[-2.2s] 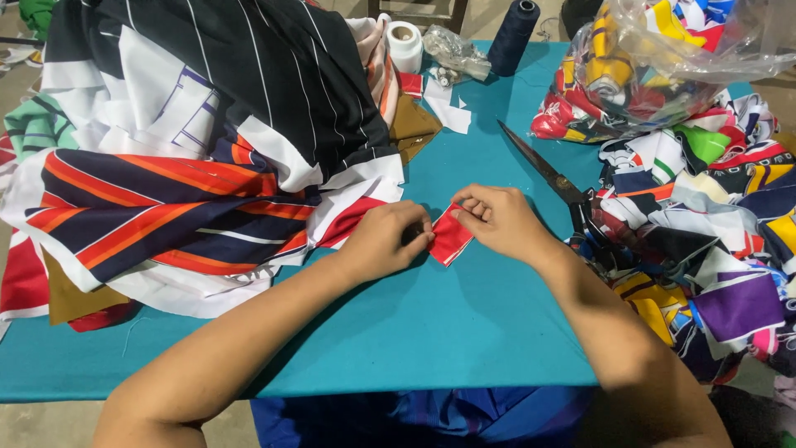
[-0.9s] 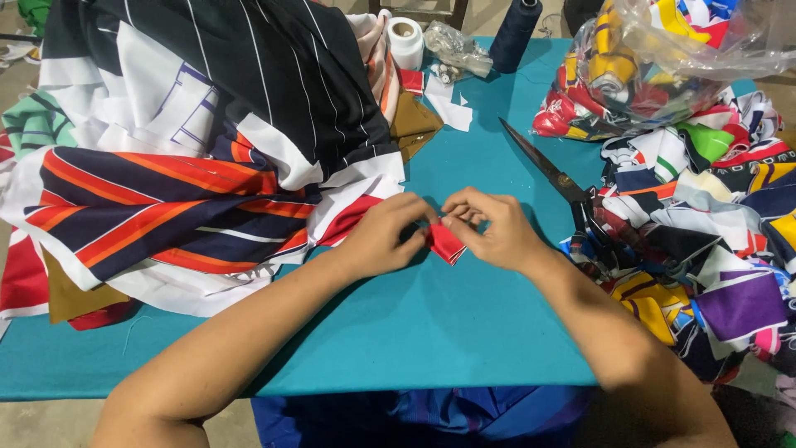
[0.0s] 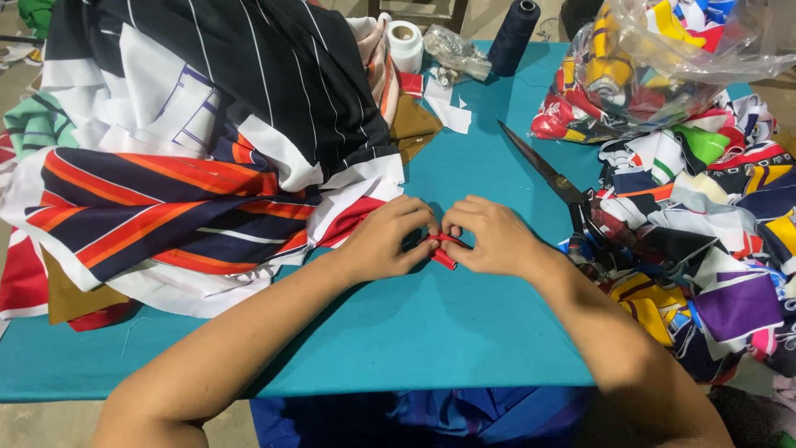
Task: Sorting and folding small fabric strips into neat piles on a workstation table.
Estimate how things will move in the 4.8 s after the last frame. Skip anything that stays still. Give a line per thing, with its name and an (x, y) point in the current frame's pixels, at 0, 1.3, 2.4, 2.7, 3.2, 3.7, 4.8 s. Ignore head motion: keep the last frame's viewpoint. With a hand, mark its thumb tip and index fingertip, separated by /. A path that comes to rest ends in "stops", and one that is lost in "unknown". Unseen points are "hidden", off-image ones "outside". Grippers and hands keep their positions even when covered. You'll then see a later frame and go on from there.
small red fabric piece with white edge: (444, 250) (431, 214) (435, 219) (440, 221) (454, 216) (449, 233) (437, 216)
left hand: (436, 243)/(432, 239) (429, 224)/(437, 215) (427, 222)/(436, 213) (437, 229)/(441, 203) (433, 225)/(435, 213) (442, 243)/(446, 204) (425, 211)/(432, 209)
right hand: (445, 242)/(450, 238) (434, 226)/(439, 219) (436, 220)/(440, 198) (442, 217)/(440, 218) (450, 213)/(447, 209) (441, 227)/(433, 232) (439, 219)/(438, 212)

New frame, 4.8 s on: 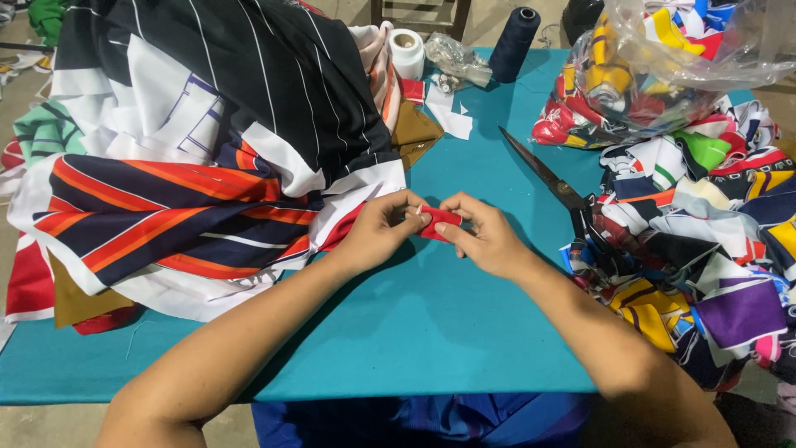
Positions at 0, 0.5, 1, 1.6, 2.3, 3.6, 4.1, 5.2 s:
small red fabric piece with white edge: (438, 223) (433, 224) (437, 227) (440, 223) (447, 212) (491, 194) (491, 196) (476, 223)
left hand: (426, 219)/(433, 216) (422, 223)/(427, 215) (423, 229)/(426, 222) (438, 237)/(442, 224) (435, 223)/(435, 226) (480, 183)/(484, 189) (477, 185)/(484, 187) (495, 235)/(492, 238)
right hand: (440, 226)/(439, 219) (447, 225)/(439, 217) (445, 234)/(436, 209) (449, 226)/(441, 216) (459, 202)/(456, 198) (514, 171)/(504, 202) (543, 177)/(526, 150) (451, 249)/(485, 148)

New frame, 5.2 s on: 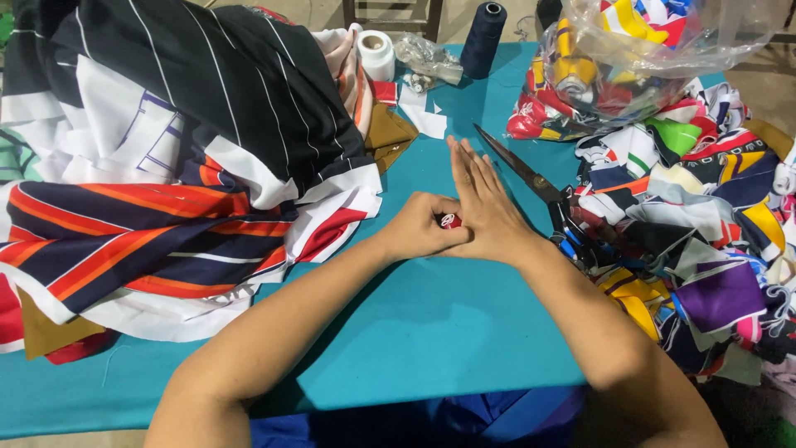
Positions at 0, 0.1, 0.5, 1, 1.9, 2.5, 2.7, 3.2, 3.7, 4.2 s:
small red fabric piece with white edge: (449, 221) (449, 221) (452, 231) (450, 237) (442, 198) (459, 225) (475, 225) hidden hidden hidden
left hand: (468, 232)/(466, 236) (467, 233)/(470, 237) (462, 230)/(476, 228) (472, 228)/(487, 224) (462, 199)/(460, 187) (463, 192)/(456, 202) (466, 188)/(464, 204) (478, 202)/(463, 215) (489, 227)/(470, 232) (493, 237)/(478, 237)
right hand: (428, 249)/(452, 146) (425, 258)/(452, 146) (423, 269)/(461, 143) (423, 271)/(457, 141) (445, 216)/(440, 170) (471, 235)/(474, 227) (495, 243)/(508, 241) (589, 257)/(579, 222) (701, 293)/(720, 295) (713, 322)/(723, 297)

